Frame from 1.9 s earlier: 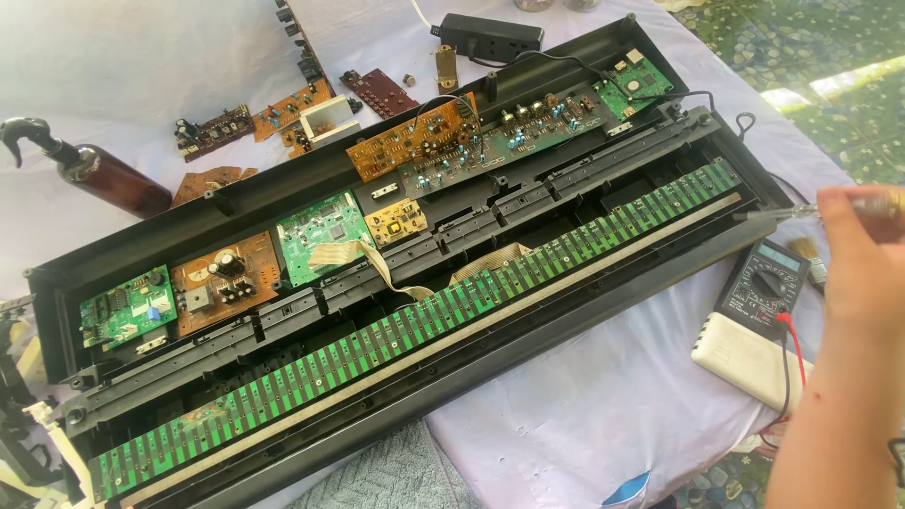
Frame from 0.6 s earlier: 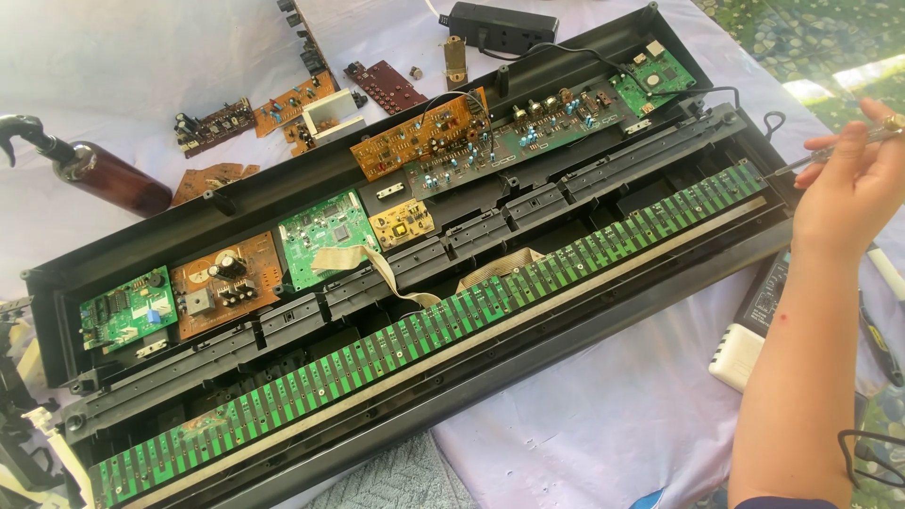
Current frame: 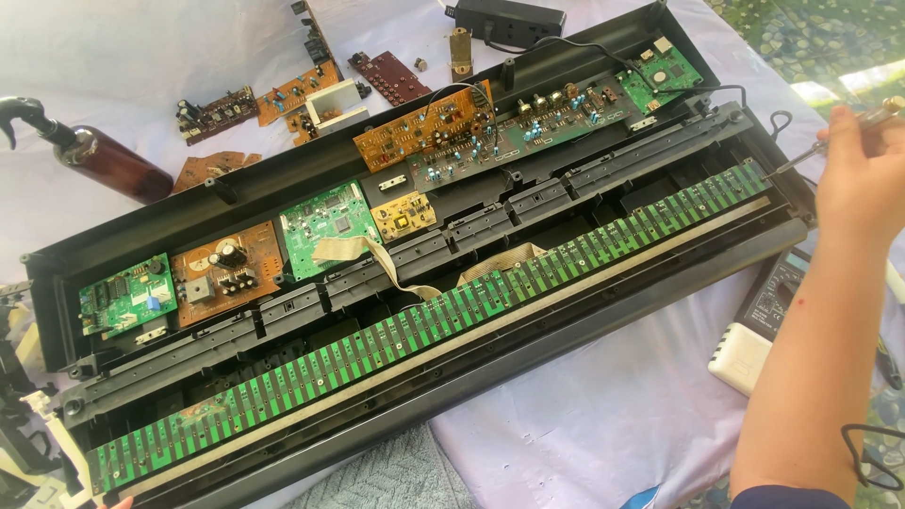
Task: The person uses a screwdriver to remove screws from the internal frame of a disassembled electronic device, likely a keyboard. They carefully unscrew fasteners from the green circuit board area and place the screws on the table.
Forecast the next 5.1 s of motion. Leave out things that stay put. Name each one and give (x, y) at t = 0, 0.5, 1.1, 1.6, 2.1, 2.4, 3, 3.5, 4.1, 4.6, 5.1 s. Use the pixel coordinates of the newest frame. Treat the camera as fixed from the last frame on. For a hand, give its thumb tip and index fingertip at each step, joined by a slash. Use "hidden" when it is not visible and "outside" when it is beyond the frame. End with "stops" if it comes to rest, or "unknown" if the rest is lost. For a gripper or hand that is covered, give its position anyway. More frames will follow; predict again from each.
clear-handled screwdriver: (834, 140) (838, 145) (822, 153) (817, 148) (814, 150) (799, 157) (806, 153) (793, 163) stops
right hand: (847, 113)/(849, 121) (844, 142)/(883, 78) (850, 155)/(846, 146) (852, 139)/(841, 149) (836, 157)/(843, 147) (850, 145)/(851, 140) (853, 140)/(847, 136) (811, 166)/(827, 161) (813, 159)/(842, 168) (850, 153)/(847, 150) (796, 166)/(847, 188)

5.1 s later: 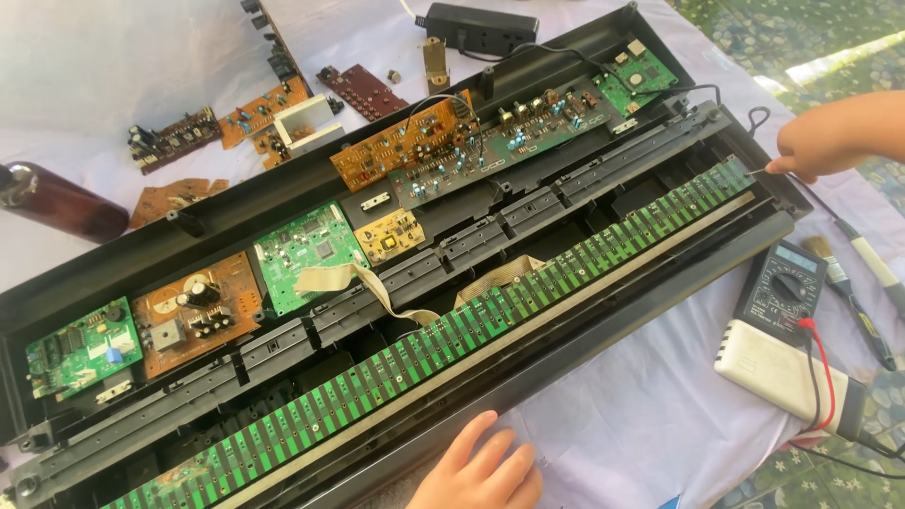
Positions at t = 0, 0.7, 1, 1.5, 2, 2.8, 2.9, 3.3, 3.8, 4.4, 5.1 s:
clear-handled screwdriver: (768, 170) (765, 171) (771, 169) (811, 137) hidden hidden hidden (804, 150) (809, 140) (829, 130) (902, 118)
left hand: (527, 466)/(523, 475) (524, 466)/(514, 482) (523, 464)/(514, 482) (523, 464)/(512, 483) (522, 460)/(510, 479) (522, 463)/(512, 479) (524, 466)/(512, 480) (524, 466)/(514, 480) (572, 460)/(570, 472) (874, 118)/outside outside
right hand: (773, 167)/(822, 188) (800, 163)/(816, 170) (786, 172)/(808, 171) (794, 167)/(806, 170) (783, 183)/(790, 178) (772, 170)/(807, 196) (763, 165)/(798, 186) (788, 165)/(788, 168) (776, 178)/(780, 176) (756, 163)/(760, 162) (894, 133)/outside

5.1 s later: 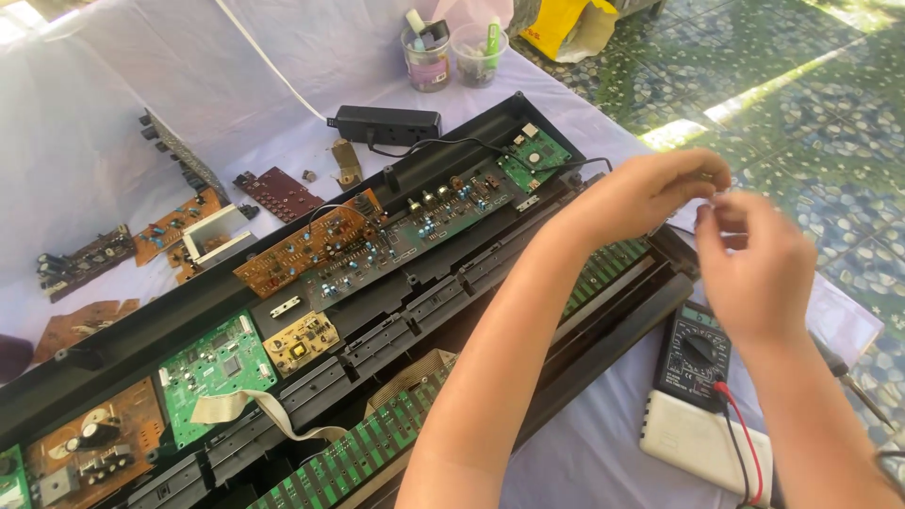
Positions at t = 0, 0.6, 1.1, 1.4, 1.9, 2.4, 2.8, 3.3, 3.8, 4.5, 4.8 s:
clear-handled screwdriver: (706, 202) (683, 202) (693, 202) (699, 202) (691, 195) (677, 183) (687, 201) (674, 194) (661, 186) (680, 195) (670, 200)
left hand: (707, 195)/(720, 184) (699, 191)/(710, 182) (706, 196)/(728, 177) (706, 202)/(725, 180) (701, 198)/(713, 177) (692, 185)/(694, 166) (698, 200)/(709, 179) (692, 185)/(708, 168) (683, 181)/(690, 169) (718, 182)/(724, 143) (628, 208)/(649, 180)
right hand: (706, 214)/(716, 204) (673, 222)/(675, 219) (678, 230)/(678, 220) (678, 226)/(684, 232) (682, 230)/(684, 227) (641, 228)/(651, 233) (618, 209)/(619, 227) (663, 173)/(648, 206) (647, 176)/(644, 185) (680, 153)/(663, 198) (655, 166)/(690, 216)

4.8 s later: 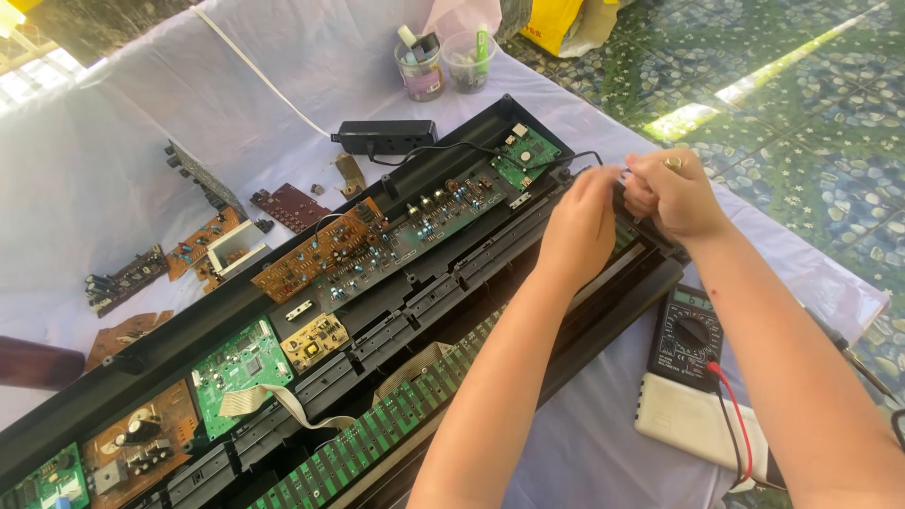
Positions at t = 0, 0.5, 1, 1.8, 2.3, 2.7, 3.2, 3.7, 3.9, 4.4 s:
clear-handled screwdriver: (645, 184) (650, 200) (641, 206) (648, 206) (652, 207) (651, 202) (643, 209) stops
left hand: (605, 195)/(623, 167) (643, 231)/(638, 230) (643, 226)/(642, 219) (638, 230)/(645, 218) (645, 225)/(650, 215) (638, 225)/(645, 215) (638, 224)/(646, 211) (636, 230)/(640, 222) (636, 227)/(642, 220) (636, 223)/(642, 213)
right hand: (627, 152)/(665, 197) (658, 144)/(644, 181) (644, 129)/(644, 175) (663, 143)/(652, 160) (653, 127)/(681, 168) (666, 142)/(662, 146) (657, 134)/(689, 181) (691, 144)/(674, 160) (668, 125)/(659, 162) (651, 154)/(647, 165)

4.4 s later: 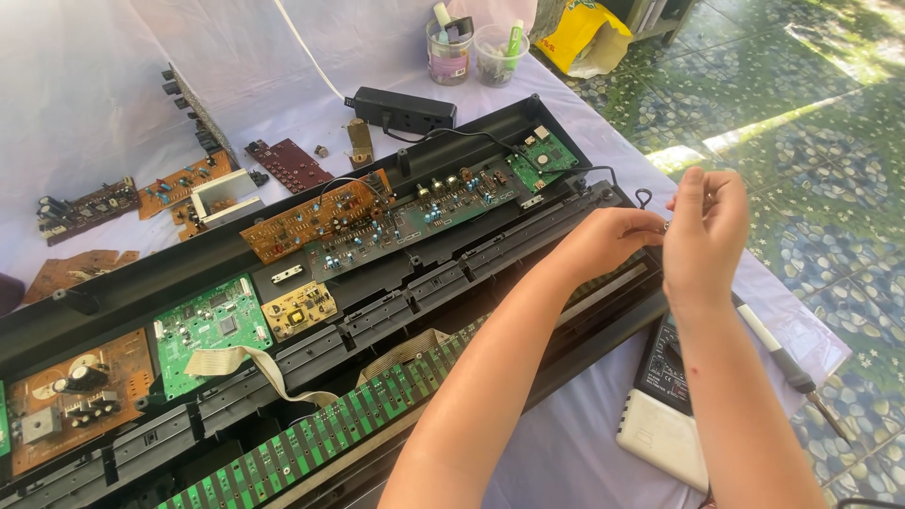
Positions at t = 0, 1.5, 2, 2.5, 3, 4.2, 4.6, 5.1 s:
clear-handled screwdriver: (669, 223) (684, 226) (678, 219) (665, 217) (661, 217) (647, 197) (639, 188) (669, 201)
left hand: (654, 242)/(661, 234) (661, 245)/(666, 235) (659, 247)/(668, 233) (648, 244)/(661, 232) (648, 242)/(657, 236) (649, 223)/(654, 213) (643, 213)/(652, 195) (650, 221)/(668, 204)
right hand: (694, 176)/(684, 187) (715, 162)/(707, 165) (675, 198)/(687, 180) (657, 266)/(654, 252) (643, 259)/(645, 251) (568, 470)/(558, 465) (549, 430)/(551, 405) (660, 204)/(667, 203)

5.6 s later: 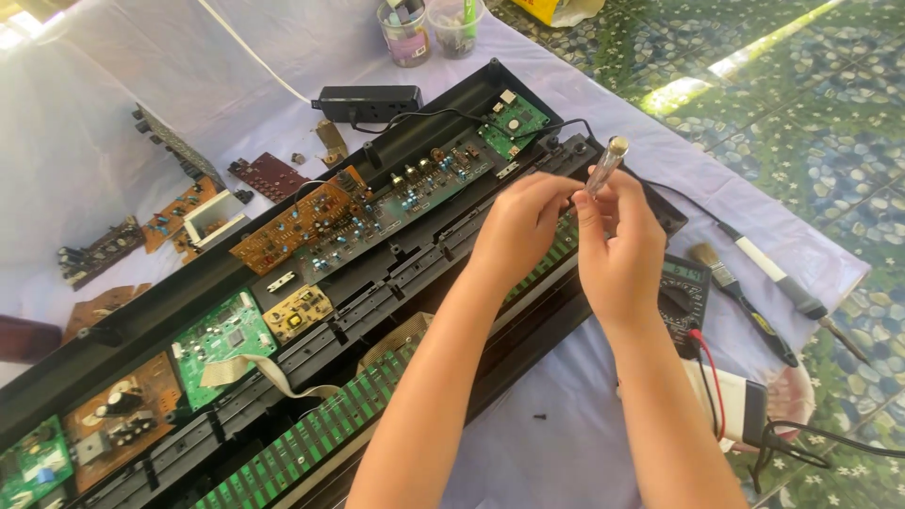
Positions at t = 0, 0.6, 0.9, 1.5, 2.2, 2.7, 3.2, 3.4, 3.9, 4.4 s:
clear-handled screwdriver: (594, 181) (589, 193) (585, 194) (584, 196) (566, 206) (572, 214) (567, 213) (570, 219) (568, 215) (561, 214)
left hand: (553, 192)/(583, 188) (552, 209)/(571, 196) (554, 210)/(571, 189) (556, 208)/(572, 195) (561, 228)/(574, 222) (564, 228)/(573, 221) (561, 228)/(568, 218) (562, 230)/(574, 222) (567, 232)/(572, 220) (562, 229)/(565, 222)
right hand: (578, 190)/(591, 171) (580, 201)/(579, 183) (579, 202)/(581, 184) (576, 200)/(584, 193) (569, 167)/(561, 158) (586, 131)/(582, 191) (597, 147)/(573, 174) (597, 149)/(578, 191) (552, 144)/(566, 199) (573, 144)/(544, 176)

